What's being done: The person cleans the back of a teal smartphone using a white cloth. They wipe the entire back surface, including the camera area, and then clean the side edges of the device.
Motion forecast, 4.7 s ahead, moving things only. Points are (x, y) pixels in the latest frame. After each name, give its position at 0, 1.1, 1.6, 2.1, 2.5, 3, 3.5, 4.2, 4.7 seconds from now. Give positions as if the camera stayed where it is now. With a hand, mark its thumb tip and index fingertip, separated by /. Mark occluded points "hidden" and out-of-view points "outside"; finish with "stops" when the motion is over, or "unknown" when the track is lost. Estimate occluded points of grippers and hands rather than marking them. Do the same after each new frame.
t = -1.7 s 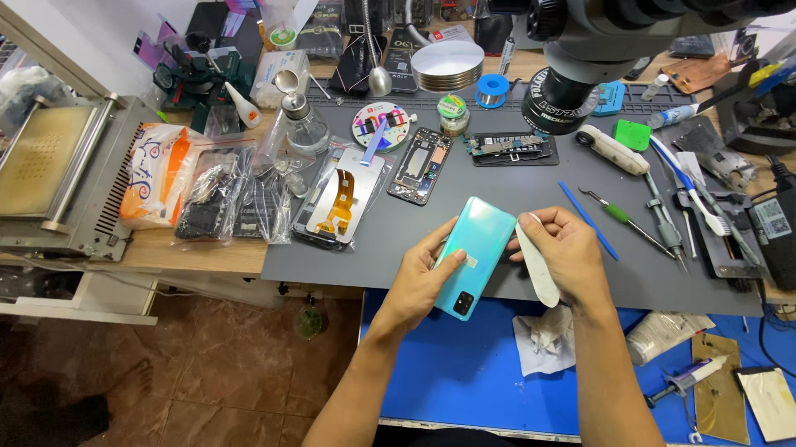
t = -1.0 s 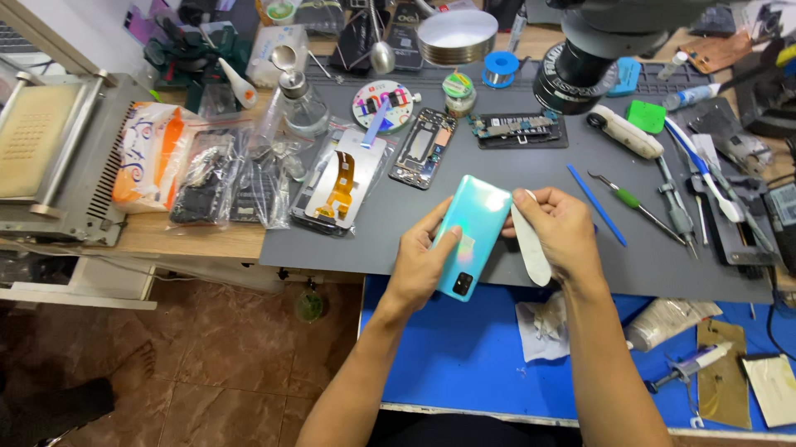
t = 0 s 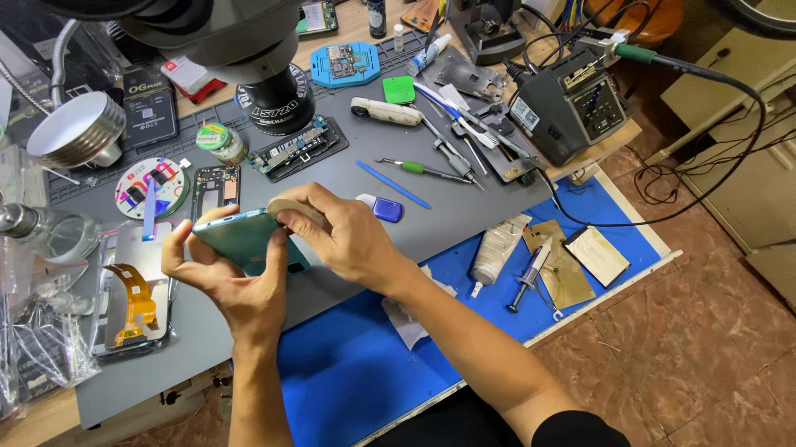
teal smartphone: (249, 241) (240, 263) (219, 263) (219, 264) (208, 265) (208, 269) (230, 268) (229, 267) (235, 265)
flat white pry tool: (300, 212) (299, 237) (307, 239) (314, 242) hidden hidden hidden (292, 233) hidden
left hand: (288, 233)/(180, 224) (260, 236)/(251, 225) (255, 243)/(261, 228) (256, 246)/(262, 232) (242, 249)/(255, 230) (240, 250)/(253, 230) (264, 243)/(259, 233) (240, 254)/(243, 223) (230, 245)/(220, 224)
right hand: (281, 214)/(280, 207) (277, 238)/(287, 240) (283, 240)/(306, 246) (296, 248)/(307, 254) (297, 232)/(296, 231) (296, 240)/(297, 239) (309, 252)/(332, 256) (289, 239)/(302, 242) (285, 232)/(295, 233)

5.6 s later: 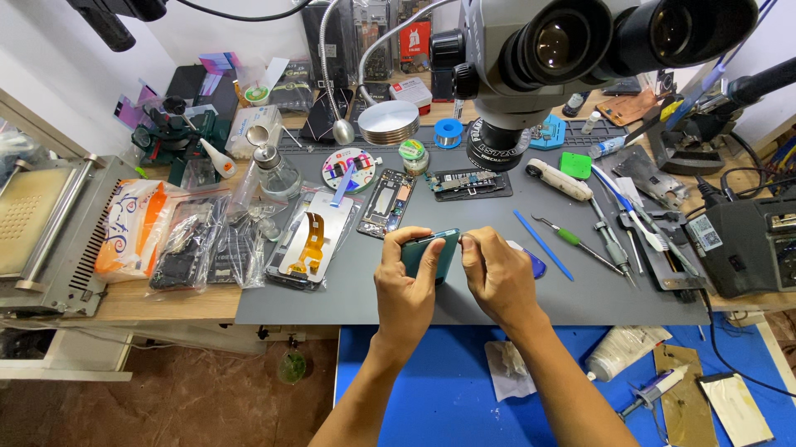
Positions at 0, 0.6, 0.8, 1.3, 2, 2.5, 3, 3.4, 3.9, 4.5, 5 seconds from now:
teal smartphone: (430, 255) (430, 253) (437, 249) (405, 279) (406, 284) (406, 286) (405, 287) (405, 289) stops
left hand: (439, 245)/(426, 233) (438, 245)/(423, 229) (434, 249)/(417, 235) (448, 273)/(459, 255) (449, 281)/(447, 262) (446, 281)/(450, 264) (443, 281)/(449, 265) (447, 288)/(452, 270) (449, 295)/(450, 281) (453, 296)/(458, 283) (448, 295)/(460, 284)
right hand: (467, 240)/(465, 245) (464, 239)/(464, 245) (483, 228)/(474, 230) (472, 260)/(471, 260) (465, 274)/(467, 280) (464, 277)/(466, 292) (465, 277)/(464, 287) (464, 278)/(463, 273) (470, 283)/(462, 287) stops

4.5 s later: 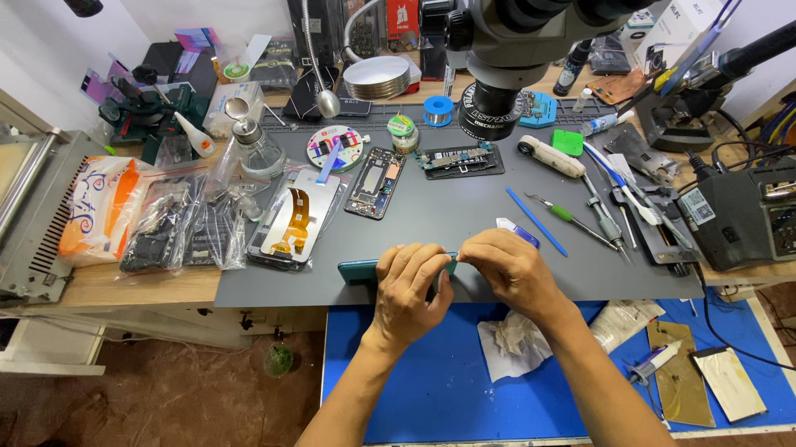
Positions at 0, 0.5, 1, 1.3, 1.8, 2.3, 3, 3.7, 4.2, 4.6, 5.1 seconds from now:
flat white pry tool: hidden hidden hidden hidden hidden hidden (479, 272) (474, 267) (475, 261) (468, 251) (464, 249)
left hand: (446, 271)/(450, 256) (441, 269)/(453, 256) (440, 270)/(451, 262) (442, 270)/(448, 265) (443, 273)/(447, 266) (440, 273)/(449, 268) (436, 270)/(449, 268) (434, 273)/(449, 272) (426, 266)/(436, 261) (394, 255)/(397, 250) (396, 255)/(400, 249)
right hand: (465, 255)/(454, 258) (462, 255)/(456, 256) (463, 268)/(460, 270) (465, 265)/(461, 266) (462, 262)/(458, 264) (462, 259)/(461, 267) (464, 271)/(464, 272) (460, 269)/(458, 269) (463, 262)/(455, 262) (451, 251)/(448, 253) (446, 248)/(442, 256)

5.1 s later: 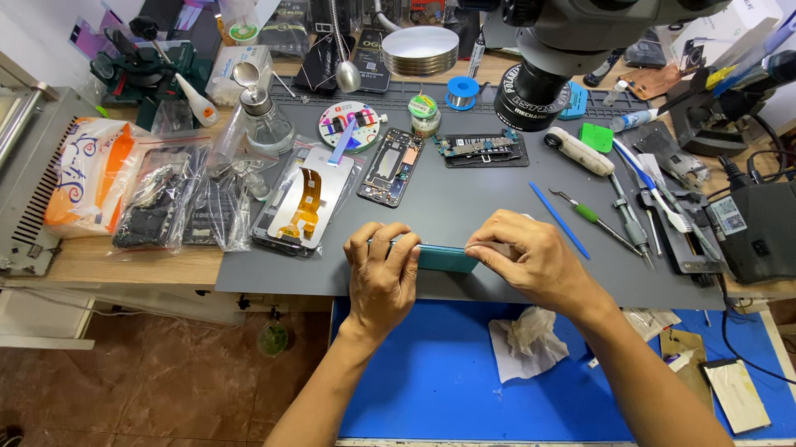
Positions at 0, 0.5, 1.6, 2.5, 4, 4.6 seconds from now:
teal smartphone: (420, 256) (422, 256) (434, 248) (435, 252) (441, 264) (441, 263)
flat white pry tool: (493, 248) (483, 247) (489, 328) (484, 330) (476, 271) (480, 272)
left hand: (416, 248)/(420, 242) (417, 250)/(421, 244) (438, 223)/(432, 200) (447, 221)/(435, 189) (458, 230)/(449, 195) (458, 229)/(447, 194)
right hand: (473, 246)/(468, 254) (461, 242)/(460, 248) (475, 278)/(468, 284) (471, 272)/(472, 307) (477, 215)/(476, 244) (473, 223)/(476, 246)

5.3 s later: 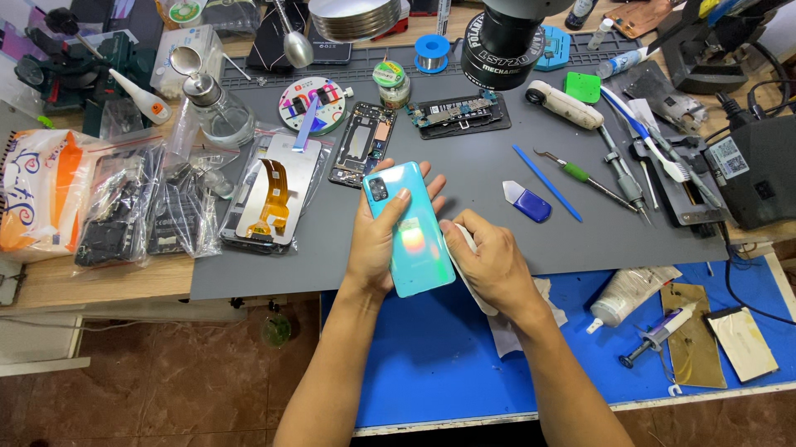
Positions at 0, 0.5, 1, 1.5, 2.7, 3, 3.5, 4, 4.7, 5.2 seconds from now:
teal smartphone: (409, 230) (405, 227) (410, 230) (417, 238) (415, 233) (416, 241) (416, 242) (417, 242) (429, 237) (435, 238)
flat white pry tool: (470, 271) (474, 299) (474, 304) (467, 292) (471, 302) (467, 291) (471, 300) (466, 289) (482, 258) (482, 257)
left hand: (411, 193)/(394, 160) (405, 192)/(386, 160) (413, 197)/(394, 161) (425, 208)/(408, 168) (424, 203)/(406, 167) (426, 210)/(410, 171) (421, 207)/(408, 173) (428, 213)/(413, 173) (426, 182)/(405, 158) (443, 163)/(432, 186)
right hand: (444, 225)/(455, 248) (456, 249)/(466, 283) (453, 242)/(462, 277) (455, 229)/(461, 268) (455, 237)/(462, 277) (451, 225)/(463, 267) (455, 247)/(473, 287) (453, 221)/(464, 262) (470, 213)/(471, 239) (463, 211)/(465, 228)

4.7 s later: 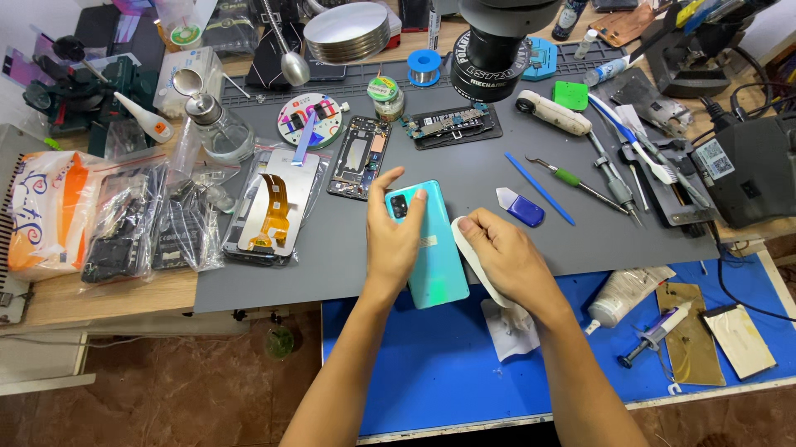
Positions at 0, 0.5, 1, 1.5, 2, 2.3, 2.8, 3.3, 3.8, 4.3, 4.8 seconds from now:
flat white pry tool: (479, 263) (479, 262) (460, 239) (464, 230) (476, 253) (464, 240) (465, 237) (468, 243) (470, 249) (477, 262) (478, 263)
left hand: (422, 191)/(401, 168) (438, 172)/(429, 195) (439, 173)/(431, 200) (435, 168)/(428, 199) (432, 164)/(426, 200) (437, 171)/(429, 202) stops
right hand: (466, 220)/(468, 246) (459, 218)/(461, 234) (450, 190)/(450, 204) (446, 181)/(448, 195) (456, 213)/(459, 231) (453, 192)/(458, 212) (451, 190)/(452, 207) (454, 197)/(454, 215) (454, 203)/(457, 223) (459, 221)/(464, 243) (459, 222)/(465, 242)

